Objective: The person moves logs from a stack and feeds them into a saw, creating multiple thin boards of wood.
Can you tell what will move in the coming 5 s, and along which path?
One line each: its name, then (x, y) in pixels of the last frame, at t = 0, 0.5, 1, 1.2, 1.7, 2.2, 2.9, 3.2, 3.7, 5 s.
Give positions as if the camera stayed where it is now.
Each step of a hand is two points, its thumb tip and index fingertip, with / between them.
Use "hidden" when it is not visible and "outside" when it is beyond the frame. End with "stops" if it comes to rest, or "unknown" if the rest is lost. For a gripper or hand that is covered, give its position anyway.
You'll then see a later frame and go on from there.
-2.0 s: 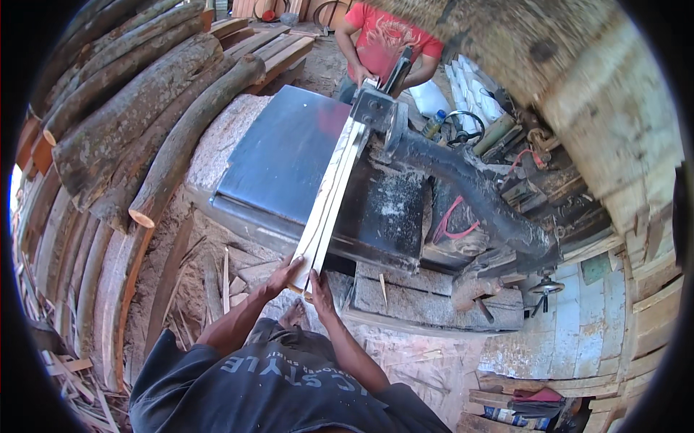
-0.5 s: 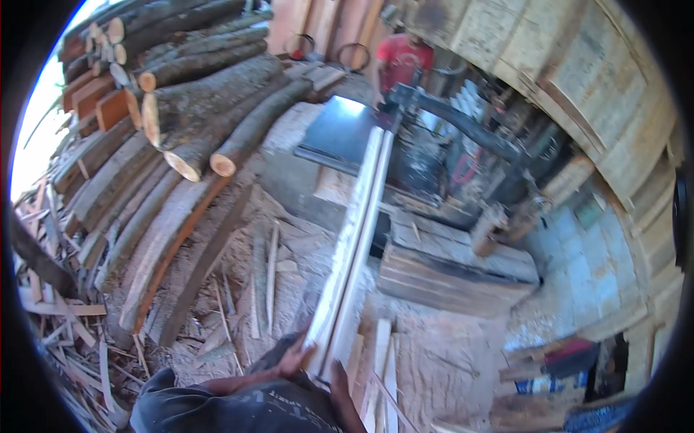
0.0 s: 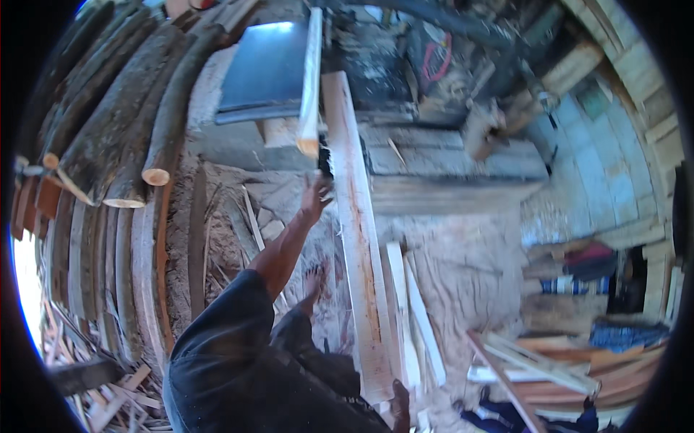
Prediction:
wide sawn wooden board: (357, 233) (406, 279) (406, 279) (406, 279) (406, 279) (406, 279) (406, 279) (406, 279) (406, 279) hidden
pale sawn wooden board: (312, 76) (312, 76) (312, 76) (312, 76) (312, 76) (319, 49) (316, 100) (312, 137) (318, 238) (403, 280)
left hand: (317, 178)/(310, 177) (319, 297)/(314, 293) (269, 309)/(268, 310) (288, 275)/(287, 276) (294, 203)/(291, 208) (315, 109)/(310, 113) (316, 198)/(308, 191) (316, 245)/(306, 233) (317, 334)/(314, 316) (250, 306)/(248, 307)
right hand: (394, 385)/(392, 382) (428, 406)/(429, 403) (386, 294)/(386, 294) (386, 273)/(385, 273) (363, 193)/(364, 197) (327, 110)/(330, 120) (320, 205)/(323, 200) (321, 255)/(325, 241) (334, 344)/(331, 328) (394, 358)/(390, 359)

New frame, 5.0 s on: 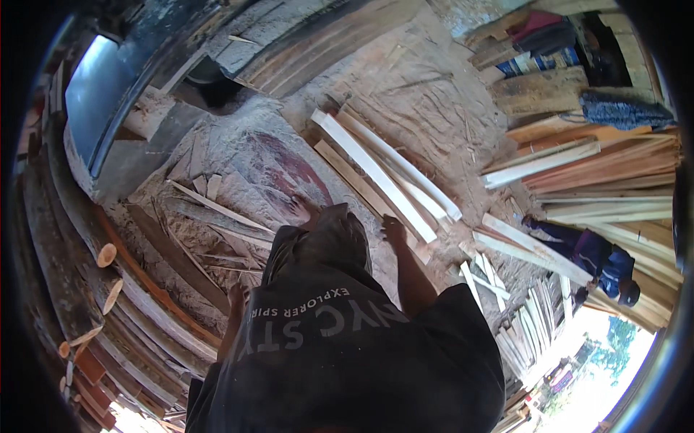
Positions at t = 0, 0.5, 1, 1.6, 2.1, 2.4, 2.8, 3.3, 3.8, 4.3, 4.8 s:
thin pale wooden strip: hidden (107, 40) (120, 50) (122, 75) (147, 118) (181, 147) (275, 132) hidden hidden hidden hidden
smooth curved log with orange end: (34, 275) (34, 275) (34, 275) (34, 275) (34, 275) (34, 275) (34, 275) (34, 275) (34, 275) (34, 275) (50, 295)
left hand: (235, 272)/(238, 272) (218, 214)/(223, 212) (134, 113)/(139, 114) (158, 129)/(163, 128) (215, 199)/(209, 185) (280, 235)/(261, 216) (342, 184)/(343, 171) (195, 294)/(198, 295) (154, 362)/(158, 357) (143, 409)/(145, 407) (66, 359)/(67, 365)
right hand: (384, 217)/(383, 219) (254, 142)/(260, 140) (135, 90)/(154, 76) (177, 153)/(193, 136) (234, 221)/(242, 195) (313, 259)/(311, 243) (360, 238)/(360, 224) (217, 216)/(220, 204) (136, 254)/(137, 248) (86, 320)/(84, 317) (65, 352)/(54, 346)

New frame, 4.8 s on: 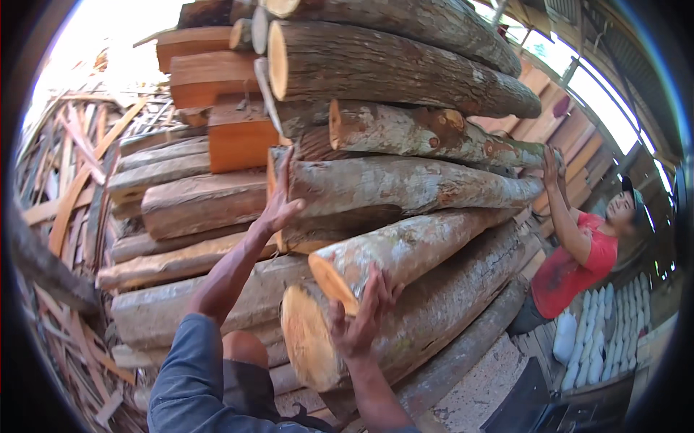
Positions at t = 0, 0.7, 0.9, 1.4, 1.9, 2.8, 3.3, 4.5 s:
smooth curved log with orange end: (407, 247) (419, 257) (414, 243) (448, 250) (486, 258) (440, 237) (462, 256) (423, 235)
slim gray mottled log: (396, 186) (420, 190) (436, 192) (494, 231) (492, 282) (478, 341) (473, 383) (465, 363)
slim knotty greenish log: (439, 134) (439, 134) (439, 134) (439, 134) (439, 134) (439, 134) (439, 134) (500, 247)
left hand: (302, 206)/(285, 150) (308, 181)/(308, 150) (334, 163)/(334, 137) (449, 284)/(482, 225) (442, 307)/(462, 245) (387, 221)/(369, 165) (353, 256)/(341, 216) (439, 297)/(453, 221)
right hand: (331, 305)/(377, 274) (354, 310)/(384, 300) (337, 299)/(355, 277) (476, 256)/(473, 256) (488, 314)/(469, 279) (435, 397)/(422, 383) (415, 429)/(415, 420) (381, 412)/(394, 411)

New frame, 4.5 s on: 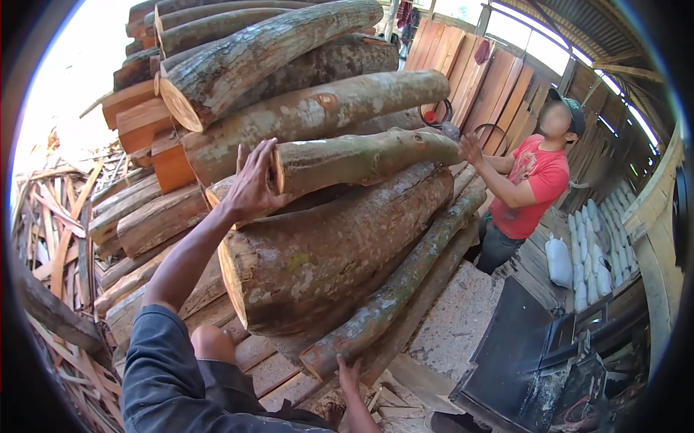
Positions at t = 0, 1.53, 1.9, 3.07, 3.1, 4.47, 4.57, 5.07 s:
slim gray mottled log: (401, 284) (323, 354) stops
slim knotty greenish log: (367, 158) (399, 251) (396, 254) (402, 257) (405, 259) (417, 209) stops
thick lichen-spotted log with orange knot: (309, 119) (309, 119) (304, 125) (367, 152) (362, 155) (374, 232) stops
thick rough-barked log: (260, 52) (288, 75) (361, 99) (361, 99) (361, 99) (303, 133) (302, 128) (303, 115)
left hand: (289, 196)/(271, 137) (175, 75)/(160, 72) (172, 128)/(161, 135) (190, 125)/(172, 98) (185, 133)/(171, 109) (169, 126)/(181, 122) (174, 116)/(182, 112) (166, 106)/(174, 104)
right hand: (340, 356)/(361, 358) (379, 309)/(394, 308) (377, 309)/(398, 310) (357, 284)/(385, 276) (360, 285)/(385, 277) (311, 265)/(318, 251) (315, 265)/(321, 251) (314, 255)/(335, 232)

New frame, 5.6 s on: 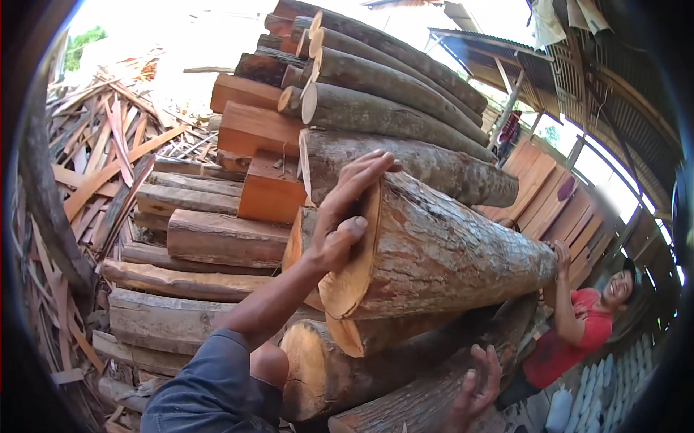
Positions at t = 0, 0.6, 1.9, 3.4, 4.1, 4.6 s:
thick lichen-spotted log with orange knot: (445, 384) (445, 384) (445, 384) (417, 359) (465, 422) (463, 425)
thick rough-barked log: (434, 254) (469, 292) outside outside outside outside
left hand: (365, 224)/(387, 158) (300, 251)/(312, 231) outside (272, 427)/(266, 406) outside outside
right hand: (472, 373)/(489, 349) (473, 318)/(475, 273) outside outside outside outside

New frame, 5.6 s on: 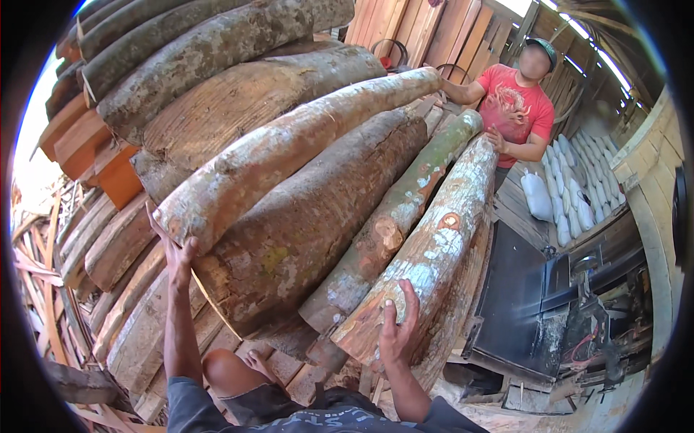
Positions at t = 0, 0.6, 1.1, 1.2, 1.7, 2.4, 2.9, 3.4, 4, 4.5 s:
smooth curved log with orange end: (287, 141) (431, 223) (504, 356) (505, 358) (536, 329) stops
thick lichen-spotted log with orange knot: (428, 247) (431, 229) (431, 229) (431, 229) (431, 229) (431, 229) (431, 229) (431, 229) (431, 229) hidden
left hand: (181, 240)/(154, 212) (202, 381)/(189, 345) outside/(443, 431) (448, 430)/(456, 426) (459, 413)/(455, 403) (597, 405)/(593, 391) unknown
right hand: (388, 303)/(407, 283) (363, 369)/(328, 336) (487, 425)/(476, 413) (490, 423)/(484, 412) (505, 404)/(507, 392) (598, 319)/(597, 318) (594, 297)/(593, 291) (594, 292)/(591, 286) (601, 324)/(605, 318) (529, 397)/(534, 390)

